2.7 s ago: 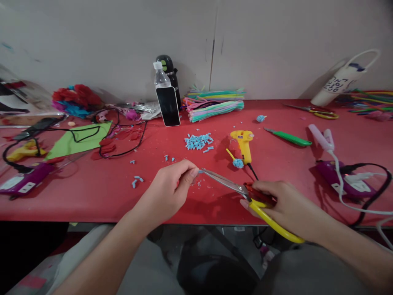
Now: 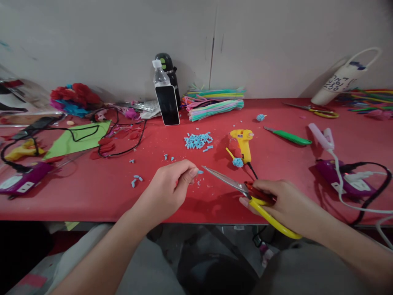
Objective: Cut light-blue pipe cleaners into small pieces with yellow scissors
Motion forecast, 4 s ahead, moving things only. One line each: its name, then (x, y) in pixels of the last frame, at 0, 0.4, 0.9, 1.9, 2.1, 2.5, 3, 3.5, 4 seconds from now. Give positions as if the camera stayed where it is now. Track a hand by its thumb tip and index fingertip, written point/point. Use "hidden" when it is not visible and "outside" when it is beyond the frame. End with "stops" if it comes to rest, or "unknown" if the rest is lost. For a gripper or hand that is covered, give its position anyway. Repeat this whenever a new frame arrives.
short light-blue pipe cleaner piece: (200, 172) (201, 172) (201, 172) (200, 173) (200, 173) (201, 172) (183, 171) (170, 167) (170, 167)
left hand: (195, 172)/(192, 182) (193, 172)/(193, 179) (194, 173)/(194, 180) (193, 173)/(194, 179) (193, 173)/(194, 178) (192, 173)/(193, 179) (179, 172)/(177, 178) (138, 178)/(136, 186) (141, 162)/(130, 173)

